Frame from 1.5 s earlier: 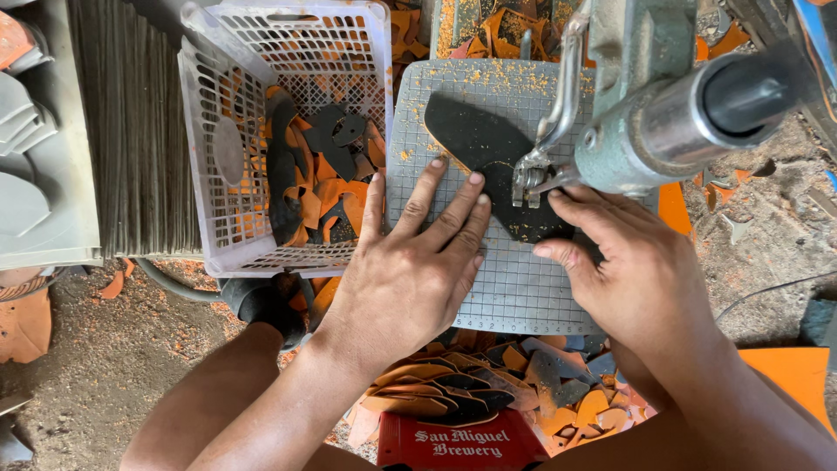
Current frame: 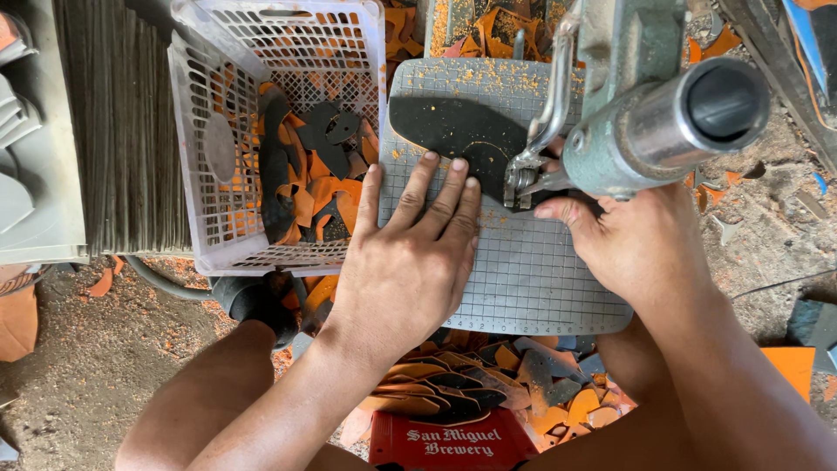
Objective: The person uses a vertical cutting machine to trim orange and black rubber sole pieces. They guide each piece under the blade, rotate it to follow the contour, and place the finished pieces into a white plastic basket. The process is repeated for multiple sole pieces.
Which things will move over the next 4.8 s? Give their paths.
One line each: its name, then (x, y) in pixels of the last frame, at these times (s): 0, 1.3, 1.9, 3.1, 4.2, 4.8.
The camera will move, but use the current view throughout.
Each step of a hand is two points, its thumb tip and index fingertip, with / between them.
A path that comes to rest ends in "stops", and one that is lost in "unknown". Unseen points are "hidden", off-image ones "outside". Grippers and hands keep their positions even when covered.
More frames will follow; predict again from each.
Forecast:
black rubber sole piece: (468, 136) (443, 83) (275, 181) stops
orange and dark brown sole piece: hidden hidden hidden hidden (535, 247) (537, 228)
left hand: (468, 236)/(468, 184) (411, 137)/(363, 66) (224, 203)/(176, 181) (266, 225)/(221, 198) (475, 295)/(466, 259) (486, 272)/(471, 241)
right hand: (532, 213)/(554, 159) (670, 53)/(650, 32) (413, 242)/(449, 206) (426, 282)/(446, 254) (586, 276)/(587, 216) (598, 234)/(590, 191)

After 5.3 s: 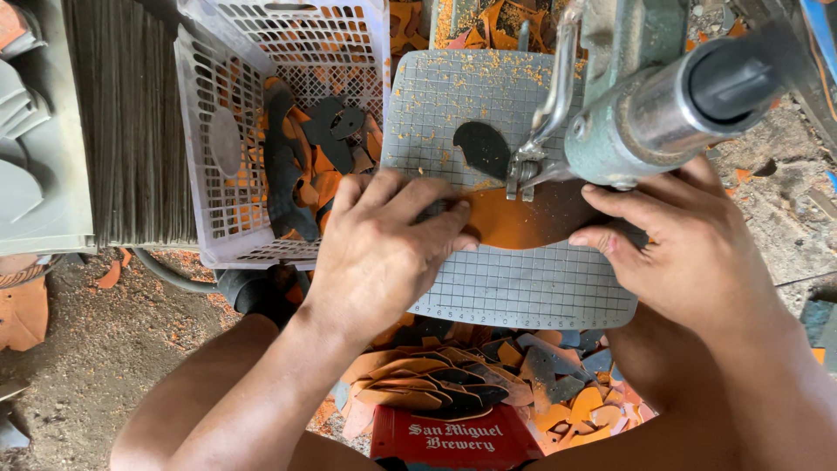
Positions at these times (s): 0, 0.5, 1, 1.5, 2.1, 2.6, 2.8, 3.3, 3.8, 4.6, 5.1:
orange and dark brown sole piece: (534, 216) (524, 210) (519, 205) (520, 192) (518, 199) (520, 195) (526, 193) (522, 185) (522, 162) (514, 155) (513, 150)
left hand: (470, 246)/(463, 215) (453, 209)/(441, 174) (453, 182)/(436, 140) (459, 155)/(435, 111) (507, 268)/(478, 203) (514, 254)/(480, 180) (508, 243)/(479, 171) (491, 212)/(484, 149) (486, 194)/(493, 134) (520, 255)/(476, 192) (508, 244)/(477, 171)
right hand: (590, 241)/(589, 198) (553, 256)/(585, 212) (540, 254)/(581, 222) (522, 247)/(570, 230) (581, 277)/(576, 239) (550, 287)/(557, 238) (532, 290)/(548, 236) (503, 285)/(531, 234) (489, 265)/(523, 220) (553, 244)/(551, 189) (550, 232)/(551, 185)

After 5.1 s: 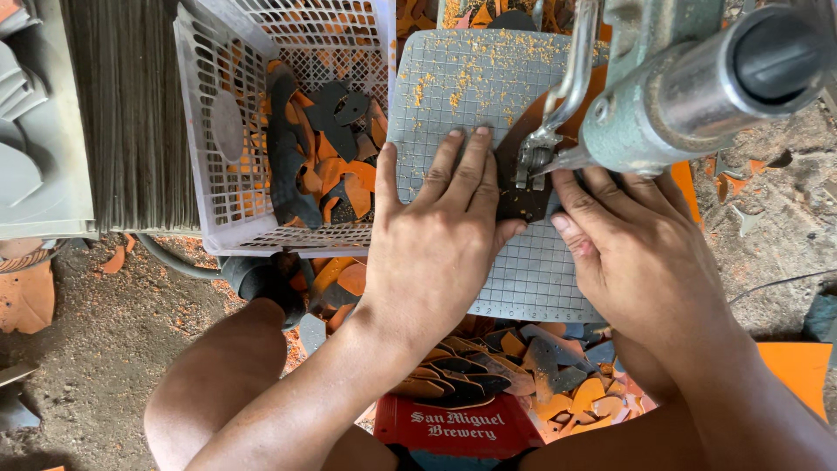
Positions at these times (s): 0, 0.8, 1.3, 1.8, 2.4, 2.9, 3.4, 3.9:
orange and dark brown sole piece: (523, 135) (522, 128) (525, 118) (526, 111) (527, 60) (265, 158) stops
left hand: (517, 233)/(487, 156) (506, 208)/(493, 123) (504, 193)/(494, 113) (506, 179)/(503, 98) (506, 119)/(494, 78) (221, 177)/(153, 153) (211, 205)/(177, 193) (242, 209)/(204, 193)
right hand: (561, 220)/(563, 171) (557, 209)/(561, 165) (556, 203)/(562, 168) (562, 196)/(568, 151) (563, 188)/(577, 169) (656, 205)/(674, 202) (393, 261)/(394, 239) (445, 371)/(437, 361)

